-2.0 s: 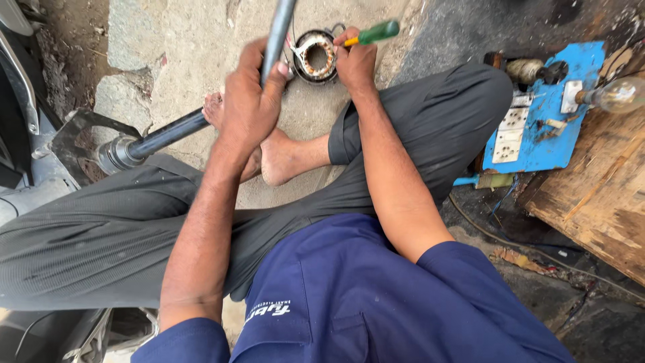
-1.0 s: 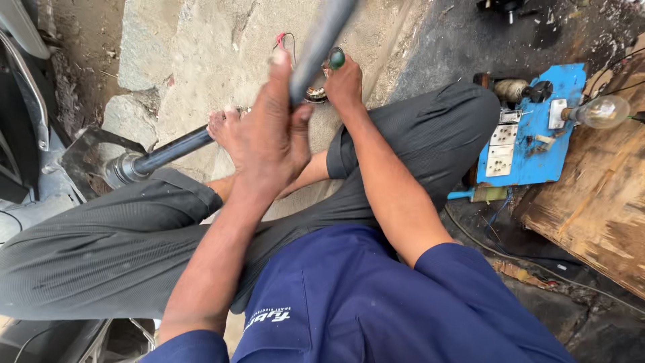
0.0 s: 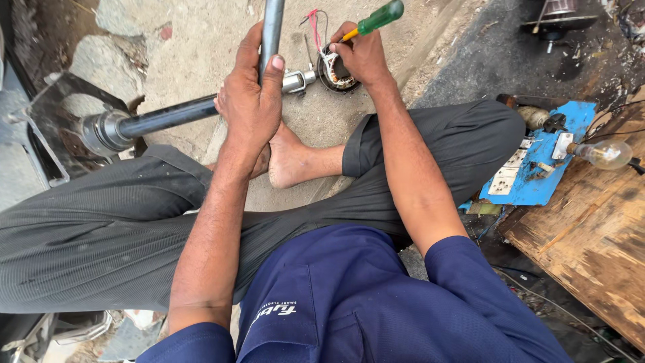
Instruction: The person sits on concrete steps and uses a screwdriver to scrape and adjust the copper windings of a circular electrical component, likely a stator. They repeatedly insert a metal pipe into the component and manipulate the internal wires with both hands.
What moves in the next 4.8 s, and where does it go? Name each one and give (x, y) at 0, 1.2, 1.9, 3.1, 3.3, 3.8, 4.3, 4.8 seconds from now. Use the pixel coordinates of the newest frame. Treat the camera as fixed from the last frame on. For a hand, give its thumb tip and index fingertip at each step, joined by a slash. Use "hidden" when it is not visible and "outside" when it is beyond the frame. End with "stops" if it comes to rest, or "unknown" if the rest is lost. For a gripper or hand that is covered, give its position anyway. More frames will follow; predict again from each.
grey metal pipe: (271, 35) (312, 21) (253, 40) (279, 55) (288, 59) (334, 59) (337, 41) (311, 34)
green and yellow screwdriver: (363, 28) (341, 21) (355, 14) (350, 59) (344, 57) (340, 56) (341, 47) (380, 43)
left hand: (279, 61)/(261, 26) (312, 57)/(302, 8) (262, 67)/(247, 30) (285, 79)/(275, 44) (295, 80)/(283, 41) (315, 97)/(309, 50) (322, 81)/(316, 37) (300, 68)/(291, 28)
right hand: (333, 45)/(336, 42) (332, 43)/(338, 40) (355, 19)/(357, 21) (328, 65)/(330, 63) (328, 63)/(328, 61) (325, 63)/(331, 59) (326, 60)/(331, 62) (354, 45)/(353, 48)

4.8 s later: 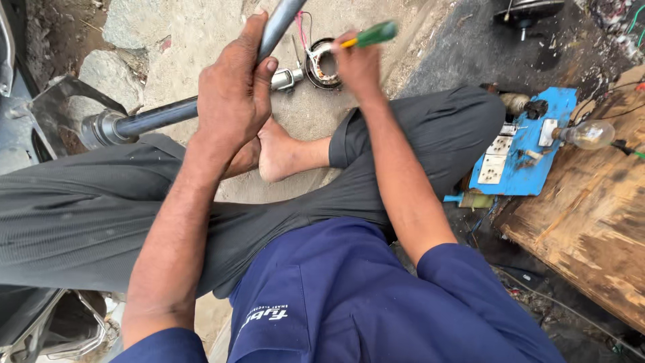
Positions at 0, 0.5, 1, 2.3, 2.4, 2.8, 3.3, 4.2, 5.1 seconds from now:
grey metal pipe: (279, 24) (303, 29) (315, 33) (337, 22) (356, 36) (272, 17) outside outside outside
green and yellow screwdriver: (361, 39) (368, 31) (371, 36) (344, 37) (353, 30) (391, 1) outside outside outside
left hand: (271, 59)/(258, 17) (302, 59)/(290, 12) (314, 55)/(311, 9) (327, 60)/(321, 13) (334, 56)/(330, 1) (251, 69)/(249, 20) (99, 65)/(84, 7) (154, 26)/outside (212, 1)/outside
right hand: (335, 43)/(335, 46) (346, 42)/(348, 43) (346, 42)/(347, 43) (334, 50)/(341, 45) (334, 49)/(341, 42) (359, 14)/(363, 16) (412, 4)/(411, 6) (315, 40)/(317, 29) (318, 30)/(319, 28)

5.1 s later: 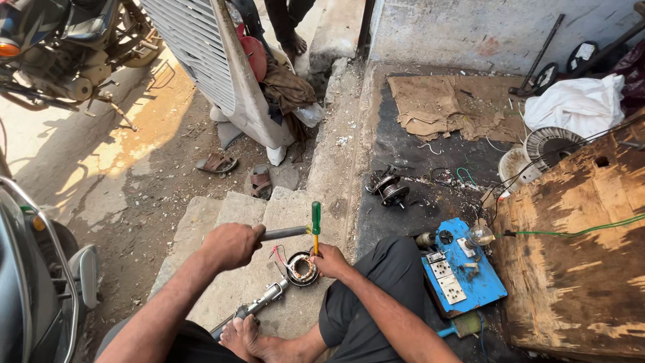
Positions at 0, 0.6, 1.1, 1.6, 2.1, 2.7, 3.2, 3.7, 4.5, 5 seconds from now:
grey metal pipe: (274, 234) (288, 242) (285, 238) (282, 240) (282, 242) (280, 240) (282, 236) (278, 236) (282, 253) (293, 267)
green and yellow screwdriver: (315, 232) (336, 230) (340, 230) (341, 230) (340, 232) (300, 268) (273, 316) (279, 325) (345, 233) (342, 237)
left hand: (260, 241)/(255, 238) (267, 252)/(264, 244) (269, 252)/(262, 244) (266, 256)/(259, 248) (266, 256)/(259, 248) (264, 253)/(256, 248) (265, 249)/(256, 244) (260, 251)/(252, 246) (264, 273)/(264, 251) (273, 281)/(273, 265)
right hand: (313, 257)/(313, 256) (316, 248)/(316, 249) (318, 247)/(317, 248) (320, 247)/(319, 246) (321, 250)/(319, 249) (308, 290)/(308, 288) (300, 329)/(299, 325) (311, 340)/(307, 333) (338, 261)/(336, 262) (334, 261)/(331, 260)

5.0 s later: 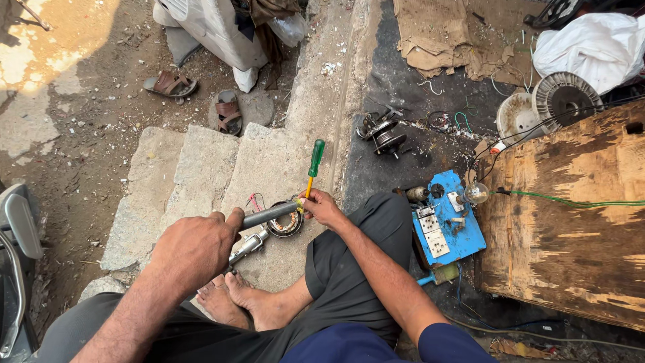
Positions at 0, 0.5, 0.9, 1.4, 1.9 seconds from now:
grey metal pipe: (257, 218) (257, 203) (258, 228) (227, 235) (232, 222)
green and yellow screwdriver: (311, 175) (321, 182) (323, 183) (324, 185) (330, 191)
left hand: (233, 235)/(232, 215) (228, 224)/(228, 200) (223, 234)/(231, 207) (202, 232)/(221, 206) (203, 223)/(219, 183)

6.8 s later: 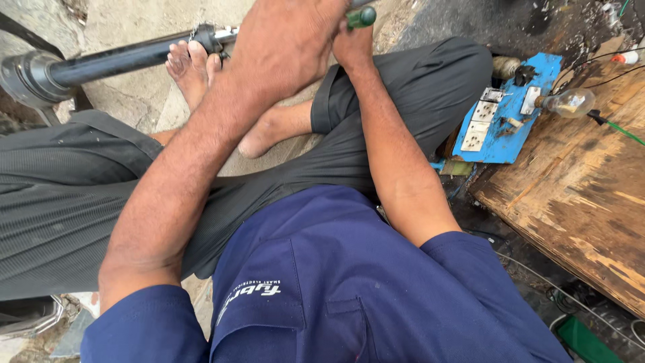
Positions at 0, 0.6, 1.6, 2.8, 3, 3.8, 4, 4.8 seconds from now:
grey metal pipe: (356, 4) outside (332, 18) outside outside outside outside outside
green and yellow screwdriver: (353, 20) (347, 27) (338, 25) outside outside outside outside outside
left hand: (328, 26)/(339, 2) (301, 19)/(302, 1) (314, 38)/(322, 5) outside outside outside outside (321, 4)/outside
right hand: (340, 15)/(337, 16) (326, 34)/(325, 33) (316, 31)/(322, 20) outside outside outside outside outside

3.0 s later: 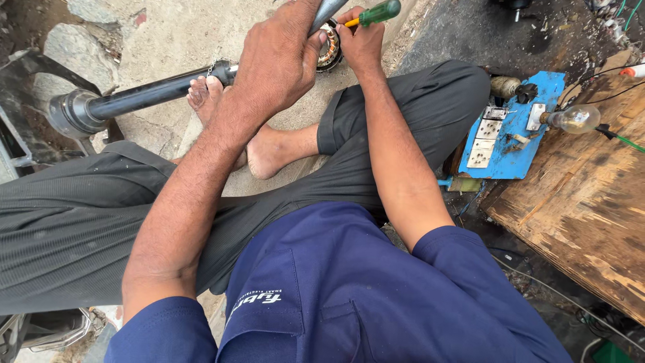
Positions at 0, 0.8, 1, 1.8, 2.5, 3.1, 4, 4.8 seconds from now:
grey metal pipe: (326, 11) (365, 4) outside (346, 5) outside (324, 9) (302, 14) (354, 19)
green and yellow screwdriver: (363, 19) (355, 24) (358, 19) (347, 9) outside (324, 26) (369, 13) (348, 32)
left hand: (319, 36)/outside (333, 41)/outside (307, 18)/outside (306, 55)/outside (285, 15)/outside (286, 47)/outside (313, 19)/(303, 10) (322, 51)/outside
right hand: (340, 24)/(344, 22) (338, 19)/(341, 22) (337, 18)/(338, 18) (310, 24)/(316, 6) (316, 9)/(317, 7) (311, 20)/(309, 19) (345, 27)/(346, 23) (333, 38)/(333, 37)

